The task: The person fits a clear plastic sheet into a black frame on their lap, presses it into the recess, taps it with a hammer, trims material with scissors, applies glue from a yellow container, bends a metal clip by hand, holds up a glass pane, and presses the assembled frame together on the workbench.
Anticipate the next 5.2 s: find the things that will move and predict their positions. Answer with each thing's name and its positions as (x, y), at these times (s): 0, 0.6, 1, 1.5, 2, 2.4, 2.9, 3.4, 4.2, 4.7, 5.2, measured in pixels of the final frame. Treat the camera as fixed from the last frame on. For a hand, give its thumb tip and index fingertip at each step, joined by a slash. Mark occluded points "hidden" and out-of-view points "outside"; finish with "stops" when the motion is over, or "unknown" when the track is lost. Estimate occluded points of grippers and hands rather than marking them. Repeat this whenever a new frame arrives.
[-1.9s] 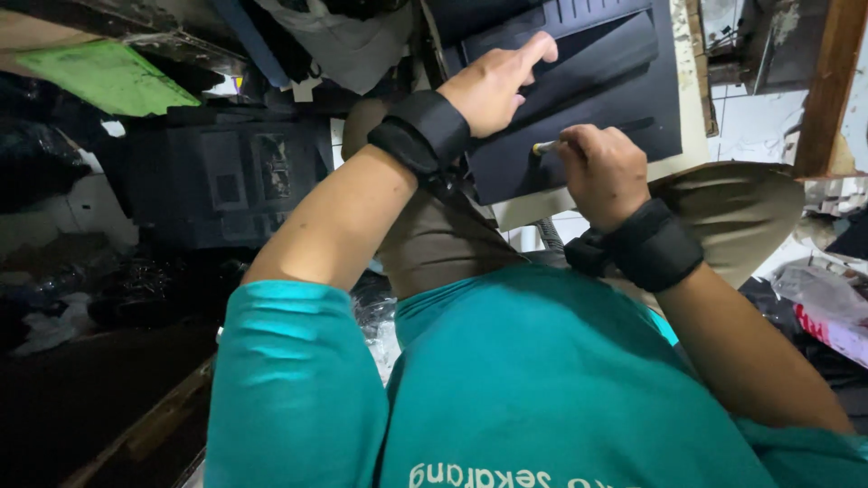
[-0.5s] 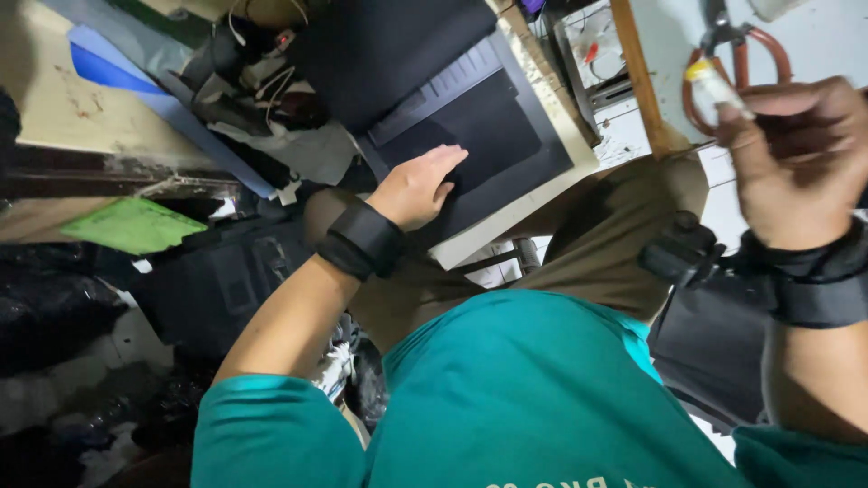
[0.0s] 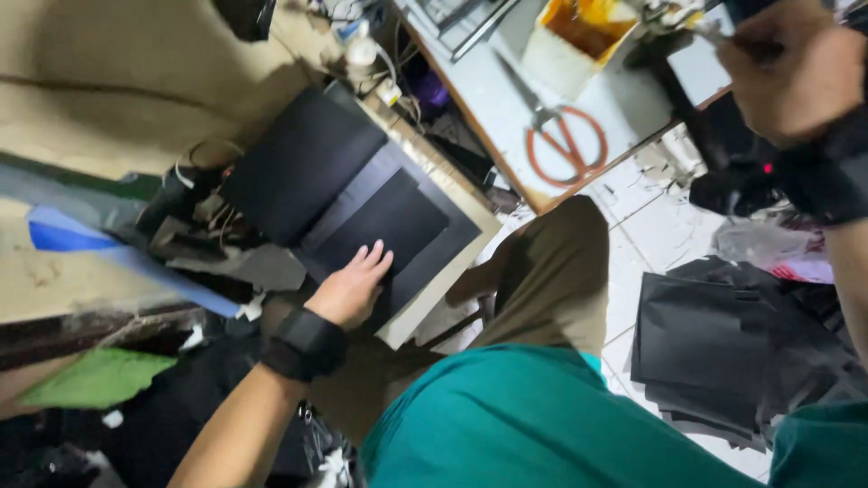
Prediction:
small glue tube with yellow tip: (705, 27) outside outside hidden hidden hidden hidden hidden hidden hidden hidden
left hand: (377, 289)/(390, 255) (376, 296)/(387, 261) (375, 299)/(388, 263) (381, 280)/(388, 252) (384, 285)/(397, 251) (385, 284)/(398, 257) (365, 287)/(376, 262) (366, 280)/(372, 262) (367, 295)/(372, 260) (360, 303)/(380, 277) (362, 306)/(385, 281)
right hand: (726, 41)/(740, 37) (684, 8)/outside (673, 2)/outside (691, 16)/(693, 5) (473, 220)/(435, 207) (457, 225)/(432, 213) (454, 232)/(429, 230) (435, 274)/(401, 260) (458, 203)/(427, 186) (482, 210)/(457, 199) (481, 216)/(451, 202)

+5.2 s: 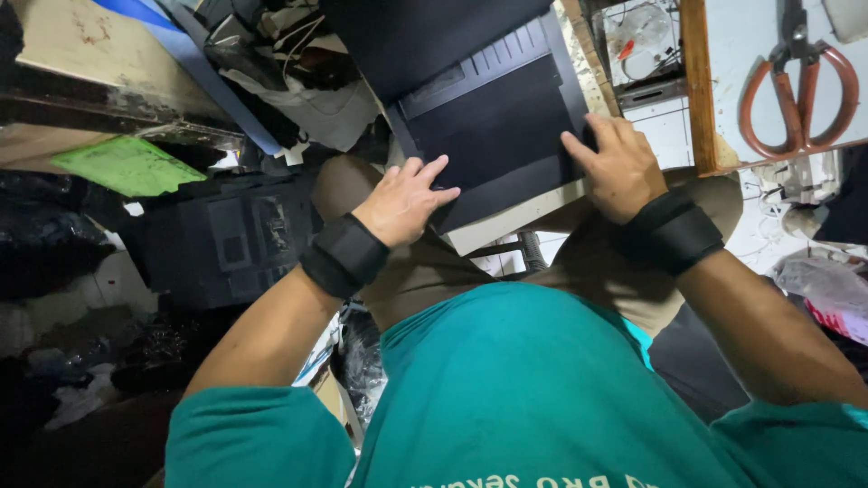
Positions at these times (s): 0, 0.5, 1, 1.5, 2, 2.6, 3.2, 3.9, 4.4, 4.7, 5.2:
black folder with card slots: (468, 81) (468, 81) (468, 81) (463, 81) (451, 55) stops
clear plastic window with black border: hidden hidden hidden hidden hidden hidden outside outside outside (461, 68) (406, 99)
left hand: (422, 211)/(455, 194) (434, 206)/(459, 194) (418, 189)/(436, 177) (403, 143)/(399, 109) (416, 173)/(438, 144) (408, 173)/(431, 137) (415, 173)/(438, 146) (425, 170)/(443, 150) (446, 118)/(449, 87) (421, 52)/(443, 48) (379, 80)/(383, 41)
right hand: (590, 163)/(565, 134) (534, 190)/(511, 166) (599, 161)/(582, 139) (587, 171)/(559, 121) (582, 160)/(559, 136) outside outside outside unknown

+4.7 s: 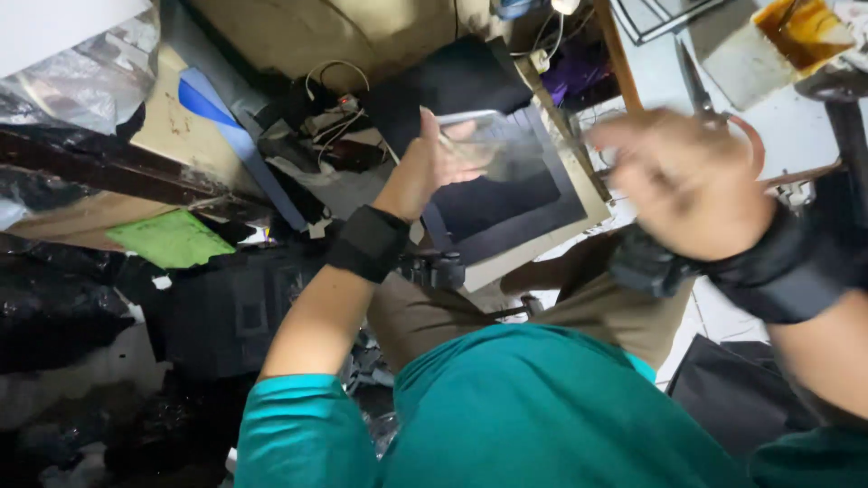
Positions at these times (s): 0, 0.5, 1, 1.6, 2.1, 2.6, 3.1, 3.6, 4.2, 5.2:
clear plastic window with black border: (495, 142) (455, 161) (489, 175) (509, 194) (523, 214) (523, 220) (523, 225) (494, 183) (567, 174) (542, 159)
white tape backing strip: hidden hidden hidden (500, 228) (510, 241) (513, 243) (513, 245) (561, 274) hidden hidden
white tape backing strip: hidden hidden hidden hidden hidden hidden hidden (468, 202) (530, 214) hidden
left hand: (461, 133)/(477, 131) (437, 147)/(441, 122) (437, 149)/(440, 131) (495, 193)/(495, 179) (501, 192)/(511, 183) (509, 199)/(521, 196) (508, 195)/(519, 196) (454, 144)/(462, 140) (514, 175)/(519, 165) (513, 183)/(518, 173)
right hand: (632, 148)/(594, 133) (559, 239)/(550, 218) (544, 207)/(537, 195) (511, 192)/(506, 183) (513, 184)/(512, 183) (518, 190)/(519, 187) (529, 191)/(524, 190) (570, 258)/(570, 261) (531, 187)/(525, 184) (532, 187)/(528, 185)

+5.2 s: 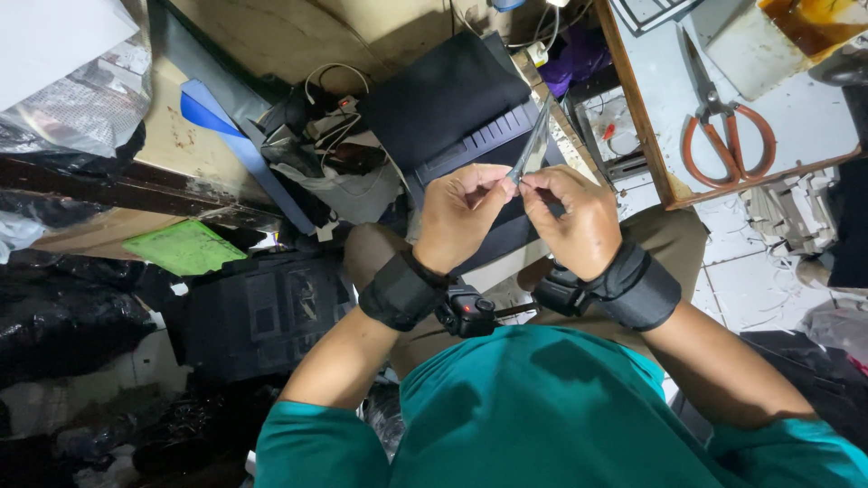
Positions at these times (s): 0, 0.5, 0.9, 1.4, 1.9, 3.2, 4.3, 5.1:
clear plastic window with black border: (534, 156) (532, 156) (525, 154) (523, 152) (477, 134) (474, 145) (464, 156) (481, 161)
white tape backing strip: hidden hidden hidden (532, 212) (486, 203) hidden hidden hidden
white tape backing strip: hidden hidden hidden hidden (530, 184) (544, 198) (536, 169) (563, 176)
left hand: (508, 182)/(512, 172) (506, 186)/(510, 173) (506, 187)/(510, 175) (459, 163)/(463, 151) (400, 138)/(407, 130) (476, 186)/(478, 171) (515, 197)/(514, 184) (529, 209)/(531, 188)
right hand: (527, 185)/(523, 183) (524, 187)/(522, 185) (516, 187)/(519, 187) (549, 233)/(551, 230) (573, 288)/(571, 285) (537, 179)/(540, 178) (526, 207)/(524, 206) (535, 208)/(533, 209)

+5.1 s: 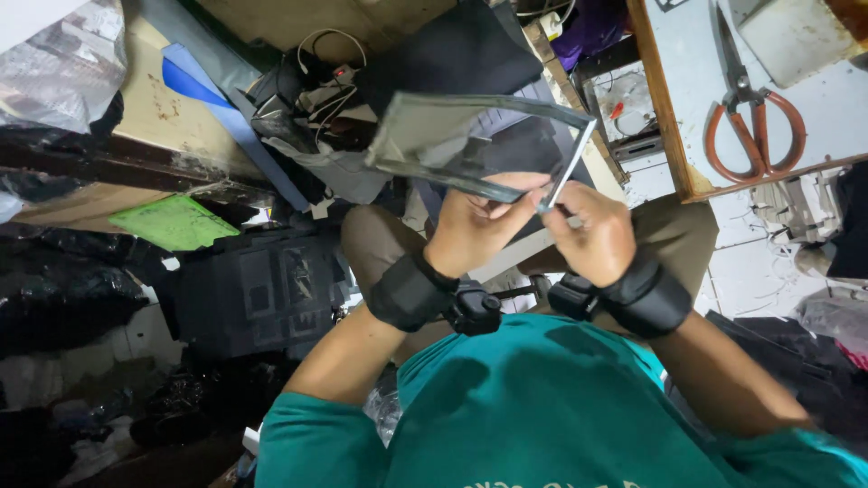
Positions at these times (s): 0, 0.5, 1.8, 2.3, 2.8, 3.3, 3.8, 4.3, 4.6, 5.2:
clear plastic window with black border: (481, 145) (466, 139) (464, 141) (450, 120) (373, 95) (540, 162) (620, 147) (623, 154) (626, 156) (620, 164)
white tape backing strip: (571, 163) (555, 154) (550, 152) (566, 174) hidden hidden hidden hidden hidden hidden
left hand: (533, 198)/(536, 176) (528, 193)/(531, 176) (522, 192)/(527, 174) (482, 181)/(489, 169) (443, 161)/(451, 114) (446, 178)/(461, 132) (452, 213)/(449, 218) (396, 205)/(396, 206) (436, 220)/(436, 213) (446, 224)/(446, 224)
right hand: (539, 198)/(537, 198) (544, 195)/(541, 196) (535, 198)/(535, 199) (588, 200)/(591, 199) (582, 217)/(571, 206) (569, 173)/(562, 155) (649, 161)/(643, 161) (659, 173)/(677, 155) (659, 174)/(670, 171) (643, 184)/(670, 170)

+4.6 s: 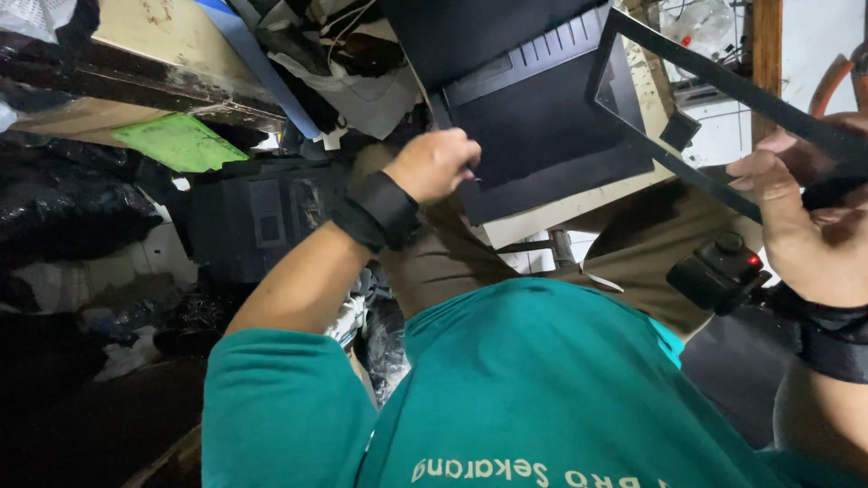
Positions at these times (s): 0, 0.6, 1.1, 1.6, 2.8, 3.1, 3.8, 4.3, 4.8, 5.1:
clear plastic window with black border: (719, 119) (709, 128) (706, 150) (715, 131) (580, 203) (569, 190) (557, 191) stops
left hand: (467, 171)/(467, 163) (477, 177)/(477, 177) (464, 152)/(451, 139) (505, 144)/(502, 104) (484, 206)/(483, 207) (482, 201)/(471, 211) (487, 199)/(481, 206) stops
right hand: (758, 146)/(773, 144) (733, 157)/(775, 142) (740, 159)/(769, 138) (744, 158)/(773, 150) (623, 193)/(630, 171) (631, 176)/(635, 159) (641, 167)/(652, 147) (647, 159)/(656, 142) (645, 161)/(642, 138) (646, 162)/(640, 138)

